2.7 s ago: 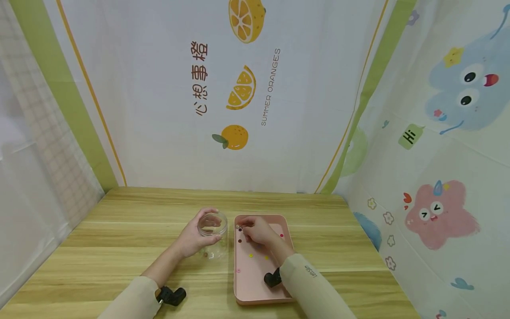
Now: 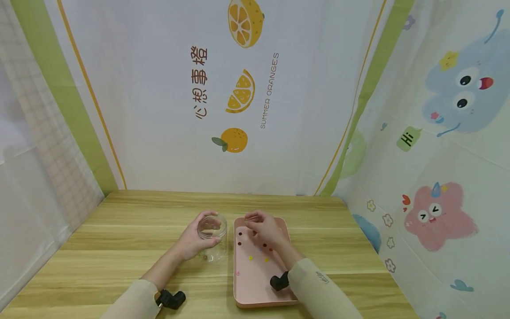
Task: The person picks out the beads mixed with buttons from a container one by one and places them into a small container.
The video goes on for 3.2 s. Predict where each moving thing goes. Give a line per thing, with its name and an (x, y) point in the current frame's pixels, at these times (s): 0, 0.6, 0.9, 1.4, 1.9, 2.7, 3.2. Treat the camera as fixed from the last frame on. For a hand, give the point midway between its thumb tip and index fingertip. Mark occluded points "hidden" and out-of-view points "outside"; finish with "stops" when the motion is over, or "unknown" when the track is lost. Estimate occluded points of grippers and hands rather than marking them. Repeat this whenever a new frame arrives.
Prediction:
small pale bead: (245, 221) (249, 216) (249, 214) (245, 211) (239, 211) (229, 207) (222, 207)
right hand: (241, 221) (245, 216) (244, 213) (240, 209) (235, 209) (224, 207) (217, 207)

